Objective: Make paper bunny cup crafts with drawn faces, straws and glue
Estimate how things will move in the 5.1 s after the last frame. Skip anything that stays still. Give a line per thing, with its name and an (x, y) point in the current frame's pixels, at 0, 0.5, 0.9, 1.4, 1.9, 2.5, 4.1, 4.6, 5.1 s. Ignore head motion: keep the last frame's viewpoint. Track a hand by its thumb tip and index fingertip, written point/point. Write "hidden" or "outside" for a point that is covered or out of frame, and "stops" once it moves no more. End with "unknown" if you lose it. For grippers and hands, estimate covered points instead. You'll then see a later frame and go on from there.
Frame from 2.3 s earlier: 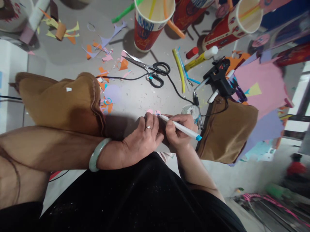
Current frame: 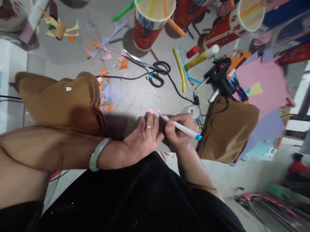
white marker with blue end: (182, 127) (193, 130) (187, 127) (179, 125) (181, 118) (176, 122) (188, 125) (177, 126) (177, 125)
small pink paper circle: (158, 113) (158, 113) (158, 113) (158, 113) (166, 107) stops
small pink paper circle: (151, 111) (151, 111) (155, 111) (155, 112) (157, 112) stops
right hand: (168, 119)/(169, 120) (180, 121)/(182, 120) unknown

